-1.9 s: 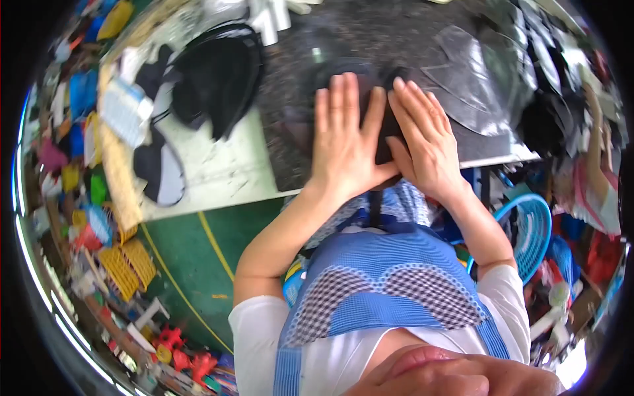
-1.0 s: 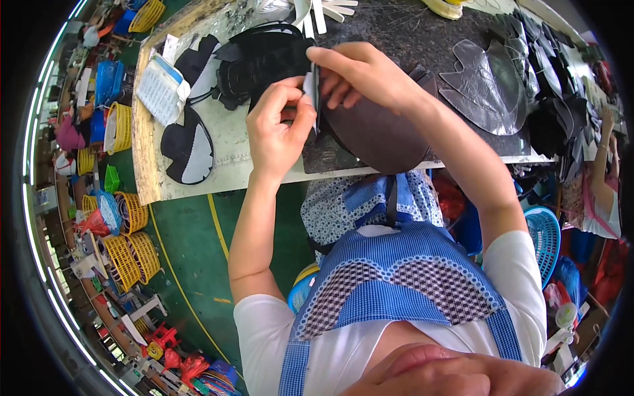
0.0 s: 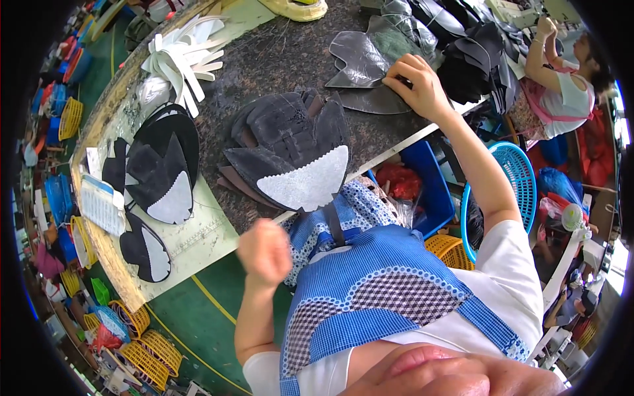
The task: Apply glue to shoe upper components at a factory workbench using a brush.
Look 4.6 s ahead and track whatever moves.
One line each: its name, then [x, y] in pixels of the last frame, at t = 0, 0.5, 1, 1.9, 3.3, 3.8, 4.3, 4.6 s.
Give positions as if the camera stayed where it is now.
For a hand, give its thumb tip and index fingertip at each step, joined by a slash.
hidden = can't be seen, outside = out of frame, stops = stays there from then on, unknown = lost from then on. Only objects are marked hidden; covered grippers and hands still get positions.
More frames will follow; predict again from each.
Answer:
brown leather shoe piece: [371, 97] [301, 127] [227, 147] [255, 128] [382, 278] [362, 179] [332, 122] [314, 184]
left hand: [291, 235]/[278, 243] [367, 190]/[357, 168] [267, 150]/[273, 152] [279, 145]/[289, 151] [381, 319]/[378, 317] [352, 142]/[331, 138] [296, 112]/[302, 104] [271, 205]/[264, 184]
right hand: [390, 83]/[394, 75] [346, 112]/[349, 120] [283, 151]/[255, 134] [304, 148]/[280, 134] [376, 212]/[371, 207] [424, 145]/[375, 133] [436, 37]/[360, 39] [368, 156]/[372, 111]

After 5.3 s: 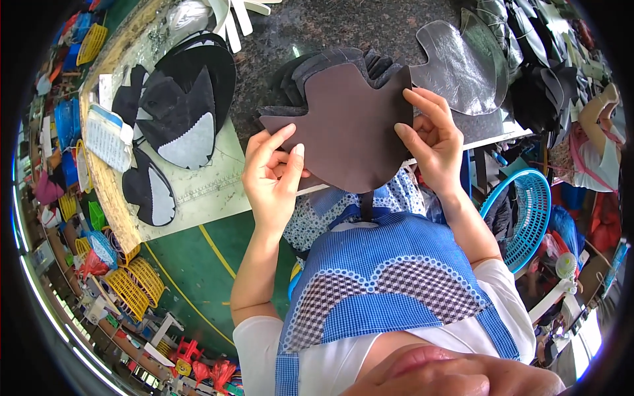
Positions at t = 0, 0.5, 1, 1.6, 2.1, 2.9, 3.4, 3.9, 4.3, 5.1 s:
black shoe upper with grey toe patch: [178, 121] [178, 121] [178, 121] [178, 121] [178, 121] [178, 121] [178, 121] [180, 129] [164, 137] [236, 226]
brown leather shoe piece: [349, 129] [349, 134] [278, 273] [360, 165] [363, 137] [351, 126] [248, 190] stops
brown leather shoe piece: [456, 71] [456, 71] [456, 71] [456, 71] [456, 71] [456, 71] [456, 71] [456, 71] [456, 71] [494, 55]
left hand: [301, 149]/[294, 128] [295, 157]/[280, 124] [220, 289]/[174, 273] [309, 205]/[292, 168] [303, 179]/[286, 146] [301, 155]/[296, 131] [364, 174]/[332, 89] [224, 150]/[191, 138] [167, 158]/[161, 162] [432, 191]/[429, 181]
right hand: [400, 129]/[407, 93] [418, 128]/[433, 87] [357, 157]/[288, 180] [443, 164]/[431, 144] [430, 146]/[424, 97] [412, 138]/[405, 97] [411, 103]/[402, 68] [384, 114]/[391, 61] [501, 102]/[493, 93] [502, 57]/[492, 56]

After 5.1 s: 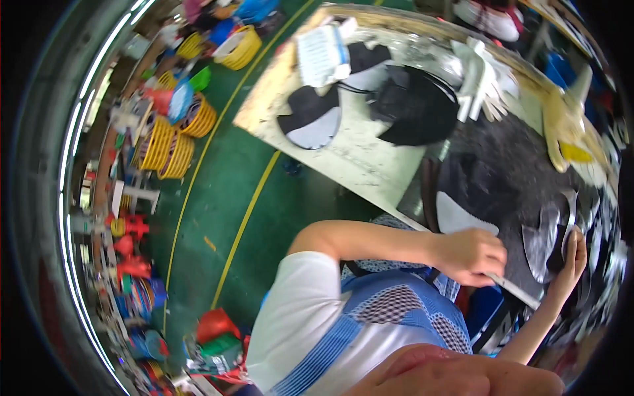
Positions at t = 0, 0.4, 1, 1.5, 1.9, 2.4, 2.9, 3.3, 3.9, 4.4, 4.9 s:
brown leather shoe piece: [567, 230] [503, 180] [491, 167] [491, 199] [496, 171] [500, 195] [502, 220] [503, 240] [502, 200] [463, 229] [462, 203]
left hand: [488, 282]/[492, 272] [532, 211]/[532, 208] [522, 195]/[522, 201] [523, 201]/[522, 206] [520, 205]/[517, 208] [515, 272]/[536, 258] [458, 347]/[465, 349] [520, 217]/[522, 195] [489, 160]/[494, 173] [427, 210]/[434, 197] [428, 185]/[434, 175]
right hand: [570, 234]/[565, 232] [536, 213]/[535, 189] [526, 205]/[526, 182] [528, 208]/[528, 186] [528, 208]/[529, 187] [518, 257]/[520, 227] [478, 304]/[475, 307] [520, 254]/[528, 242] [552, 237]/[537, 202] [493, 248]/[504, 230] [482, 232]/[499, 214]

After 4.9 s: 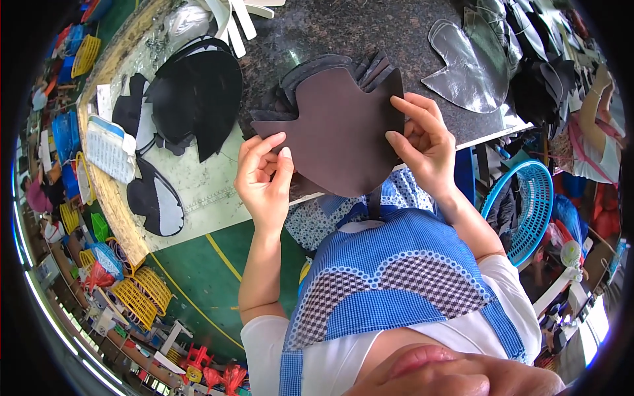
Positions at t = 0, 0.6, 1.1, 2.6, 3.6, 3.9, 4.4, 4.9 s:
brown leather shoe piece: [342, 131] [353, 125] [353, 125] [329, 118] [330, 118] [329, 138] stops
left hand: [290, 151]/[285, 136] [377, 164]/[362, 95] [315, 136]/[295, 103] [360, 181]/[348, 160] [341, 160]/[337, 152] [362, 200]/[368, 167] [230, 83]/[219, 95] [233, 181]/[227, 189]
right hand: [392, 138]/[395, 102] [401, 118]/[401, 85] [383, 140]/[400, 80] [368, 150]/[371, 145] [455, 163]/[456, 165] [453, 189]/[458, 191] [449, 177]/[443, 169] [204, 120]/[233, 134]

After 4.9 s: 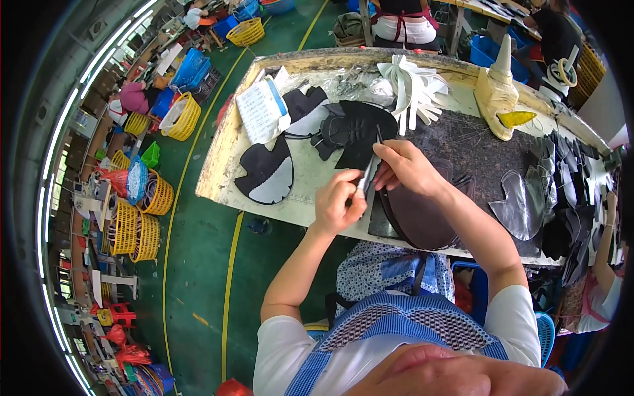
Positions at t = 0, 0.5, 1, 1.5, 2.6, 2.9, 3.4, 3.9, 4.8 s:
black shoe upper with grey toe patch: [371, 174] [442, 197] [431, 157] stops
black shoe upper with grey toe patch: [365, 178] [340, 154] stops
brown leather shoe piece: [515, 206] [515, 206] [514, 201] [465, 178] [493, 188] [460, 316] [488, 213] [483, 185] [424, 211]
clear plastic backing film: hidden hidden hidden hidden hidden [441, 298] [513, 308] hidden hidden
left hand: [363, 188]/[353, 191] [331, 160]/[304, 141] [432, 238]/[437, 214] [487, 219]/[489, 214] [476, 257]/[494, 233] [445, 341]/[449, 335] [503, 183]/[493, 177] [481, 153]/[478, 162] [394, 210]/[395, 191]
right hand: [378, 143]/[381, 165] [462, 234]/[454, 247] [519, 228]/[525, 224] [499, 194]/[483, 190] [478, 234]/[469, 226] [457, 280]/[451, 280] [529, 236]/[513, 219] [550, 177]/[516, 154] [457, 222]/[469, 196]

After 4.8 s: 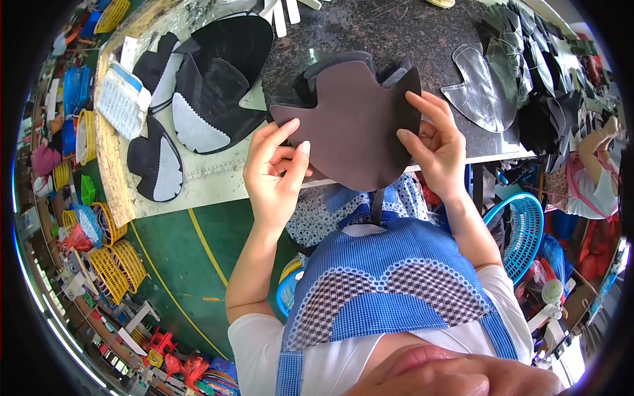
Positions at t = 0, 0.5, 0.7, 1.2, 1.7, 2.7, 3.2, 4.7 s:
black shoe upper with grey toe patch: [210, 111] [210, 111] [210, 111] [210, 111] [161, 115] [381, 147] stops
brown leather shoe piece: [352, 127] [357, 128] [343, 116] stops
brown leather shoe piece: [480, 89] [480, 89] [480, 89] [480, 89] [480, 89] [348, 63] [401, 63] [449, 296]
left hand: [307, 147]/[299, 122] [317, 137]/[320, 115] [375, 161]/[370, 95] [240, 152]/[201, 123] [171, 134]/[160, 143] [413, 93]/[407, 101] [425, 96]/[420, 105] [446, 294]/[454, 301]
right hand: [404, 134]/[411, 95] [396, 134]/[404, 97] [407, 122]/[415, 90] [375, 140]/[389, 86] [507, 119]/[508, 109] [420, 114]/[412, 84] [448, 116]/[446, 88] [455, 199]/[455, 193]

